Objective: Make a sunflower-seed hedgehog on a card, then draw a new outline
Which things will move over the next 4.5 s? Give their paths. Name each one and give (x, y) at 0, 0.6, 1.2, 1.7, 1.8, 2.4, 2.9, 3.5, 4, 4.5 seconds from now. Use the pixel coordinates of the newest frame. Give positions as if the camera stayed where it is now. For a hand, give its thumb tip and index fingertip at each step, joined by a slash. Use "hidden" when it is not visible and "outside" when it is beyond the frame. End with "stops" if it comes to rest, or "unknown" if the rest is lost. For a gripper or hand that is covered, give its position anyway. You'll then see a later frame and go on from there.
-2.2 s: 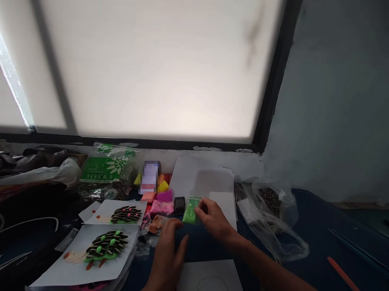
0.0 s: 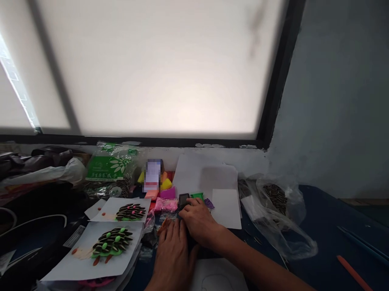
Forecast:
small clear bag of peach clay: (168, 205) (166, 205) (188, 204) (188, 222) (189, 223) (195, 239) stops
left hand: (191, 243)/(185, 223) (190, 245)/(188, 229) (184, 233)/(187, 216) (197, 222)/(195, 219) (199, 226)/(197, 225) (198, 228)/(198, 228) (202, 236)/(200, 230) (204, 240)/(202, 236) (204, 237)/(199, 238) (201, 236)/(196, 237)
right hand: (182, 219)/(180, 221) (174, 218)/(173, 225) (199, 206)/(200, 211) (202, 227)/(204, 227) (202, 231)/(203, 230) (204, 228)/(204, 235) (206, 238)/(214, 237) (211, 241)/(204, 243) (205, 240)/(204, 244) (197, 244)/(195, 246)

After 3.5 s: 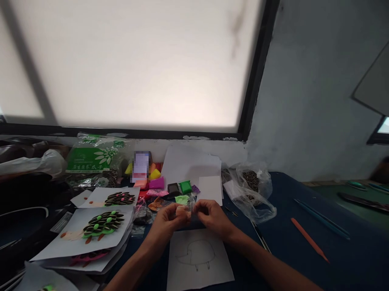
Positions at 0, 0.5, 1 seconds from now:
right hand: (197, 214)/(191, 216) (192, 212)/(191, 216) (185, 216)/(184, 218)

